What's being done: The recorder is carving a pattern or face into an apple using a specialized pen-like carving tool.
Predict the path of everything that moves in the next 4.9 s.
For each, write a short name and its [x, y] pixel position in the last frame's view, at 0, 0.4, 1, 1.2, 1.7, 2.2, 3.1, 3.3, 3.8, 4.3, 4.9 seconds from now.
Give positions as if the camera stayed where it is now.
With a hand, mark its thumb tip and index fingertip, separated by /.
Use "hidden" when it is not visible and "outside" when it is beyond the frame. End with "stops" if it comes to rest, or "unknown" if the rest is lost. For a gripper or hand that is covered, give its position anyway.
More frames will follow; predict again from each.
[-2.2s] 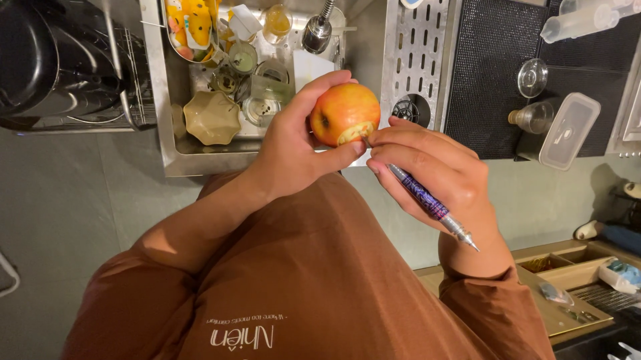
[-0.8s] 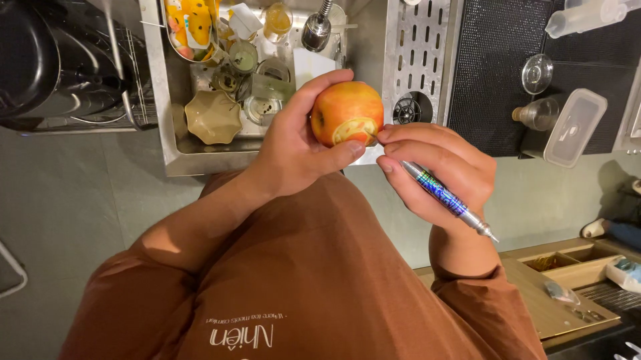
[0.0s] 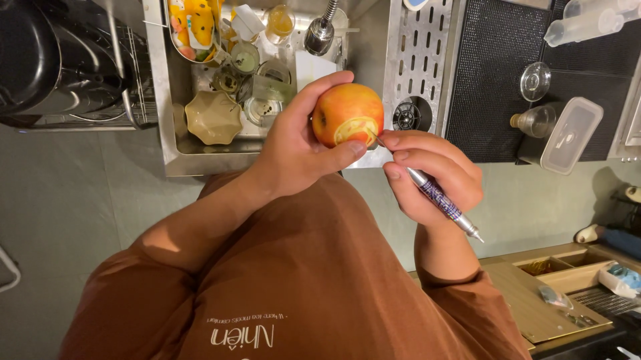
red-yellow carved apple: [348, 115] [350, 119] [350, 122] [351, 122] [345, 111] [347, 112] [338, 106] [340, 106] [340, 111] [342, 113] [337, 106]
iridescent pen-like carving tool: [433, 192] [444, 185] [458, 164] [462, 152] [481, 151] [415, 151] [416, 150] [423, 148] [398, 148] [421, 146] [431, 123]
left hand: [359, 149]/[351, 79] [361, 155]/[356, 81] [362, 158]/[359, 83] [361, 158]/[359, 82] [361, 149]/[344, 72] [360, 148]/[344, 72] [354, 144]/[336, 66] [354, 143]/[336, 67] [354, 144]/[342, 73] [354, 146]/[344, 78] [346, 143]/[336, 68]
right hand: [385, 158]/[401, 153] [389, 157]/[402, 151] [398, 149]/[403, 142] [408, 150]/[411, 143] [460, 131]/[453, 107] [366, 135]/[389, 139] [373, 132]/[405, 144] [372, 130]/[407, 147] [369, 151]/[378, 148] [373, 136]/[405, 142] [403, 108]/[423, 108]

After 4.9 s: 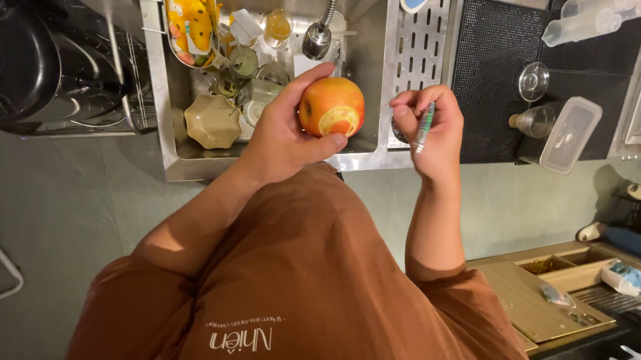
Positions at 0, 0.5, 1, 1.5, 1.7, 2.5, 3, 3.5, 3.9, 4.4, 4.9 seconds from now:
red-yellow carved apple: [332, 107] [323, 99] [333, 109] [340, 117] [340, 119] [341, 121] [339, 119] stops
iridescent pen-like carving tool: [426, 122] [456, 119] [458, 138] [445, 172] [435, 167] [426, 171] [450, 176] [438, 180] [438, 178] [435, 173] [471, 148]
left hand: [341, 143]/[331, 69] [335, 131]/[317, 61] [343, 143]/[332, 69] [347, 153]/[344, 80] [348, 155]/[346, 80] [349, 155]/[346, 80] [346, 155]/[344, 79] [348, 153]/[344, 76] [349, 154]/[343, 72] [348, 155]/[342, 71] [351, 148]/[348, 80]
right hand: [398, 108]/[418, 107] [473, 104]/[437, 98] [447, 134]/[432, 120] [399, 160]/[407, 148] [388, 156]/[398, 144] [377, 153]/[388, 143] [405, 156]/[418, 143] [384, 158]/[395, 148] [380, 157]/[388, 145] [377, 157]/[384, 144] [406, 134]/[409, 129]

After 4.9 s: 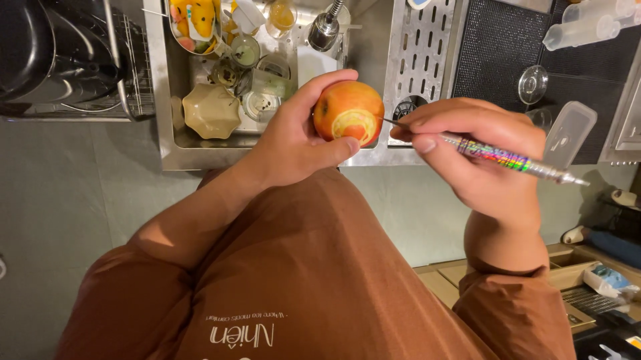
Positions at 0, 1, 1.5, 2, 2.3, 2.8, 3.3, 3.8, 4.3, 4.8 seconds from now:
iridescent pen-like carving tool: [481, 151] [453, 177] [448, 171] [444, 166] [446, 173] [448, 180] [454, 183] [455, 188] [456, 194] [453, 195]
left hand: [356, 146]/[355, 76] [360, 154]/[348, 80] [361, 152]/[348, 81] [361, 153]/[349, 81] [360, 152]/[349, 81] [360, 153]/[348, 81] [361, 156]/[350, 84] [364, 157]/[352, 86] [364, 159]/[352, 88] [361, 153]/[347, 86]
right hand: [415, 134]/[419, 129] [387, 154]/[392, 145] [388, 154]/[389, 140] [387, 152]/[386, 139] [389, 153]/[390, 139] [389, 152]/[391, 144] [391, 152]/[395, 145] [393, 157]/[400, 149] stops

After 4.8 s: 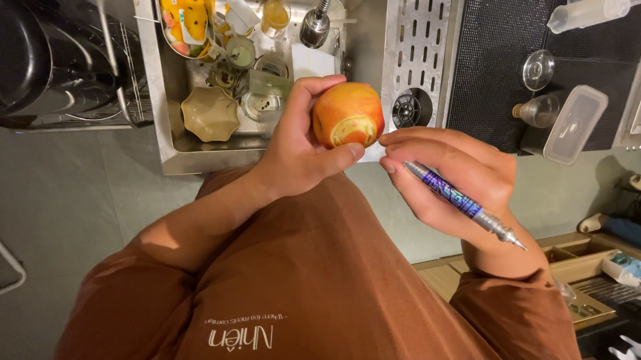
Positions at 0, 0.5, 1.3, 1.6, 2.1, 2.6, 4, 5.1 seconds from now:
iridescent pen-like carving tool: [450, 193] [451, 194] [444, 195] [444, 194] [449, 192] [464, 194] [447, 191] [440, 191]
left hand: [357, 150]/[341, 83] [356, 152]/[340, 83] [361, 156]/[341, 90] [361, 154]/[341, 88] [366, 151]/[341, 86] [367, 150]/[343, 84] [365, 154]/[356, 78] [364, 146]/[352, 77]
right hand: [390, 157]/[394, 148] [388, 159]/[397, 152] [385, 155]/[394, 149] [386, 152]/[394, 147] [390, 151]/[399, 146] [403, 153]/[413, 148] [382, 162]/[391, 154] [385, 154]/[399, 149]

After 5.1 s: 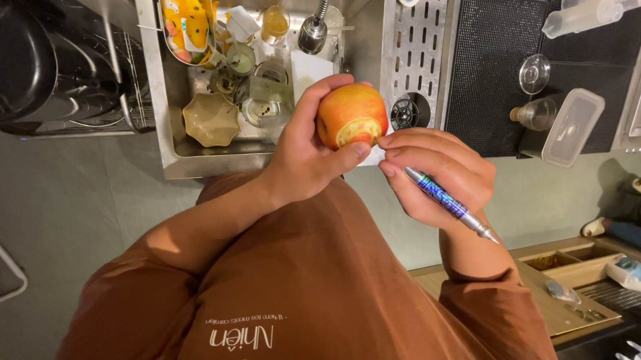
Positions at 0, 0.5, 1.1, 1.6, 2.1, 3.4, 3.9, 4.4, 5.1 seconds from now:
red-yellow carved apple: [352, 116] [350, 113] [349, 113] [349, 117] [351, 119] [332, 102] [332, 102] [340, 113] [346, 125]
iridescent pen-like carving tool: [438, 193] [429, 193] [418, 199] [445, 180] [460, 151] [430, 122] [455, 134] [447, 153] [442, 182]
left hand: [363, 149]/[350, 83] [361, 144]/[346, 78] [361, 141]/[346, 81] [363, 154]/[345, 85] [366, 159]/[351, 81] [347, 135]/[325, 71] [347, 136]/[323, 70] [353, 148]/[340, 77] [357, 164]/[354, 86]
right hand: [383, 157]/[396, 152] [381, 148]/[392, 148] [378, 152]/[392, 154] [394, 159]/[405, 149] [431, 151]/[429, 140] [401, 113]/[412, 112] [459, 123]/[431, 111] [421, 148]/[418, 132] [382, 170]/[391, 158]

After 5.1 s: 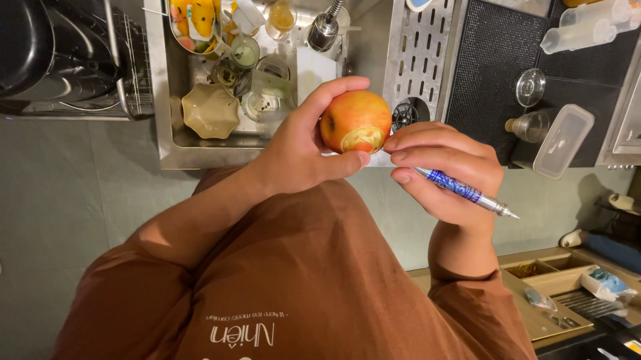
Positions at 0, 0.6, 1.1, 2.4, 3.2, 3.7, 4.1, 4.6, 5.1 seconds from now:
red-yellow carved apple: [356, 122] [353, 116] [352, 113] [351, 114] [353, 113] [351, 112] [341, 99] [336, 92] [333, 94]
iridescent pen-like carving tool: [451, 184] [439, 189] [444, 184] [452, 173] [453, 147] [448, 155] [470, 142] [389, 169] [450, 140]
left hand: [364, 162]/[365, 83] [364, 155]/[359, 78] [366, 153]/[355, 75] [364, 156]/[355, 74] [366, 154]/[356, 73] [365, 153]/[355, 73] [360, 137]/[333, 63] [363, 149]/[319, 50] [346, 127]/[327, 62]
right hand: [391, 170]/[401, 157] [386, 161]/[395, 155] [392, 153]/[397, 150] [395, 152]/[399, 148] [417, 150]/[413, 138] [410, 158]/[409, 146] [458, 137]/[453, 111] [345, 154]/[362, 147] [402, 120]/[436, 120]

